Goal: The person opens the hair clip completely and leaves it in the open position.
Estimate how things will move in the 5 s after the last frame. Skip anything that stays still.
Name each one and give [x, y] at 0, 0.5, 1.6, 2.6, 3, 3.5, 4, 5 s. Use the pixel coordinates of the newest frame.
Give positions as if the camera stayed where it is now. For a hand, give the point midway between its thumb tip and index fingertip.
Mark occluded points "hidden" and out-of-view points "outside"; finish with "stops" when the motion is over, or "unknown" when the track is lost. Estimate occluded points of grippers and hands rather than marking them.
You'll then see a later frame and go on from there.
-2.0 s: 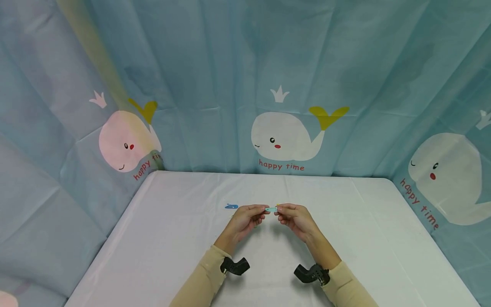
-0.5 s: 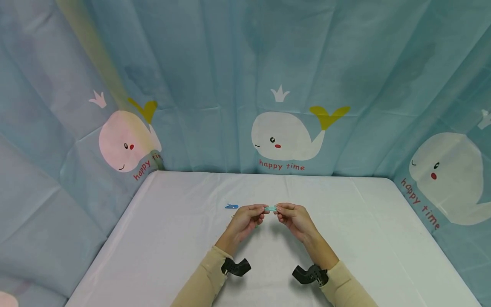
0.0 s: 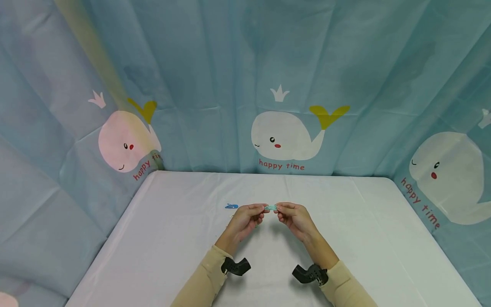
light teal hair clip: [271, 207] [271, 206] [265, 201] [257, 199] [253, 202] [252, 205] stops
left hand: [262, 208] [261, 207] [256, 199] [247, 200] [243, 203] [241, 208] [240, 209] [246, 202]
right hand: [272, 208] [271, 207] [266, 201] [257, 199] [253, 201] [252, 205] [252, 206] [259, 203]

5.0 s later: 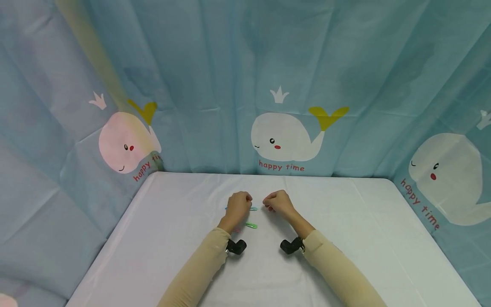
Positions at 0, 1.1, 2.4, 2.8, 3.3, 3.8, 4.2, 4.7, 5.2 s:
left hand: [246, 203] [272, 206] [272, 208] [272, 209] [273, 209] [274, 209] [273, 209] [272, 209] [269, 209]
right hand: [259, 204] [283, 204] [283, 212] [282, 209] [283, 207] [284, 206] [283, 206] [281, 207] [278, 209]

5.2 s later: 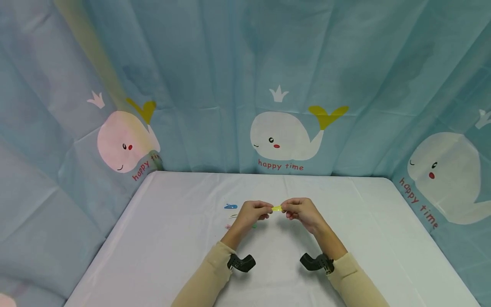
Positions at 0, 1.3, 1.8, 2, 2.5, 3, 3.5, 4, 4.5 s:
yellow hair clip: [277, 209] [268, 214] [267, 214] [267, 214] [266, 212] stops
left hand: [268, 209] [259, 214] [258, 214] [258, 214] [257, 213] stops
right hand: [278, 208] [268, 215] [267, 214] [267, 214] stops

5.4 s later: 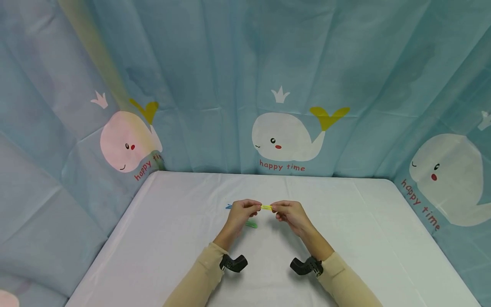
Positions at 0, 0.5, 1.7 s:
left hand: [257, 207] [255, 210] [254, 217]

